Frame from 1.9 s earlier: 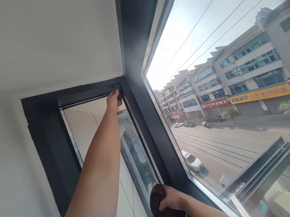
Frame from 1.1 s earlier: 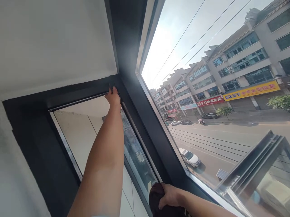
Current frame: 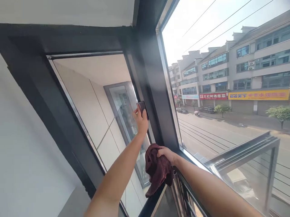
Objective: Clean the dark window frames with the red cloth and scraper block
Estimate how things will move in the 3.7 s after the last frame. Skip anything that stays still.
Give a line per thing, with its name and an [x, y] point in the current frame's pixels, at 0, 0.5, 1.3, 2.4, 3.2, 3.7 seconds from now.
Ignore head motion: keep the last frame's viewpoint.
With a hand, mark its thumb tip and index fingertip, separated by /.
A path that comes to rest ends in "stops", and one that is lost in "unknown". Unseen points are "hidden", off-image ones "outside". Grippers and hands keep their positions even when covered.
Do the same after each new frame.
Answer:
dark red cloth: [157, 169] [167, 197] [166, 200] [162, 200] [161, 201] [163, 199]
dark scraper block: [143, 109] [147, 117] [156, 146] [157, 163] [158, 163] hidden
left hand: [145, 109]/[140, 104] [150, 123]/[146, 116] [159, 152]/[153, 143] [162, 164]/[156, 155] [162, 166]/[156, 156] unknown
right hand: [158, 158]/[151, 155] [162, 186]/[158, 189] [163, 199]/[158, 195] stops

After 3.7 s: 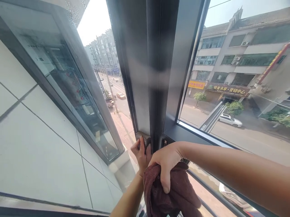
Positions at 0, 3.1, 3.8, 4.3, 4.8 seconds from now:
dark red cloth: [170, 193] [171, 199] [169, 196] stops
dark scraper block: hidden [142, 141] [139, 117] [142, 135] [142, 135]

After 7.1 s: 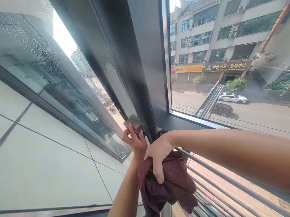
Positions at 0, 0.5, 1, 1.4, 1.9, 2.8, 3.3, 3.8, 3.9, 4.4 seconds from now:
dark red cloth: [167, 184] [166, 182] [168, 177] [166, 179] [170, 176] [162, 159] [168, 176] [168, 179] [168, 180] [166, 178]
dark scraper block: [134, 127] [99, 64] [142, 145] [100, 68] [146, 148] [114, 85] [127, 110] [97, 49] [119, 97] [99, 61]
left hand: [140, 131]/[129, 123] [114, 77]/[87, 63] [138, 143]/[136, 139] [113, 76]/[96, 63] [150, 146]/[142, 141] [122, 90]/[108, 77] [134, 114]/[120, 104] [109, 63]/[90, 49] [125, 99]/[109, 87] [112, 73]/[92, 60]
right hand: [164, 187]/[152, 183] [165, 188]/[154, 185] [167, 182]/[154, 179] [167, 178]/[156, 177] [172, 174]/[158, 174] [168, 171]/[157, 167] [166, 178]/[156, 175] [165, 180]/[156, 176] stops

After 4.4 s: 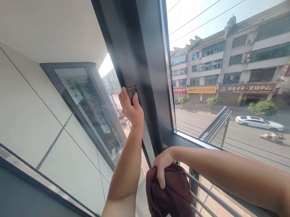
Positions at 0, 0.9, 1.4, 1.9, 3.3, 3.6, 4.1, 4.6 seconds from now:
dark red cloth: [169, 193] [172, 194] [170, 199] [171, 191] [175, 195] [175, 196] [175, 194] [173, 194]
dark scraper block: [131, 95] [147, 144] [138, 116] [133, 97] [153, 161] [146, 130] [154, 165] [149, 124]
left hand: [137, 102]/[127, 95] [151, 148]/[144, 142] [142, 121]/[133, 112] [134, 96]/[126, 89] [158, 165]/[156, 157] [152, 137]/[146, 129] [155, 166]/[151, 157] [156, 128]/[153, 118]
right hand: [165, 192]/[159, 191] [166, 195]/[159, 193] [165, 195]/[158, 195] [166, 193]/[160, 191] [172, 192]/[162, 190] [173, 191]/[161, 190] [173, 192]/[163, 190] [171, 191]/[162, 190]

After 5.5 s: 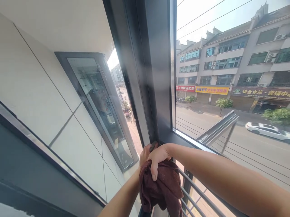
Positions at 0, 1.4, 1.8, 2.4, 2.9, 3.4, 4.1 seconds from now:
dark red cloth: [161, 186] [162, 189] [160, 181] [149, 147] [140, 94] [149, 144] [154, 92]
right hand: [154, 183]/[150, 179] [154, 184]/[151, 182] [153, 177]/[149, 179] [129, 137]/[127, 127] [131, 100]/[123, 82] [143, 152]/[138, 145] [139, 84]/[141, 66]

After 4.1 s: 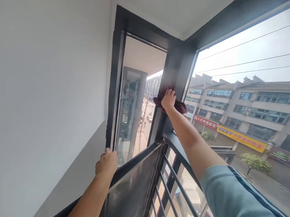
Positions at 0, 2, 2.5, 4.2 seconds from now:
dark red cloth: [171, 104] [148, 140] [162, 138] [170, 179]
left hand: [113, 158]/[116, 158] [114, 160]/[117, 155] [116, 161]/[118, 156] outside
right hand: [165, 97]/[170, 89] [152, 126]/[154, 127] [163, 131]/[170, 126] [164, 163]/[168, 158]

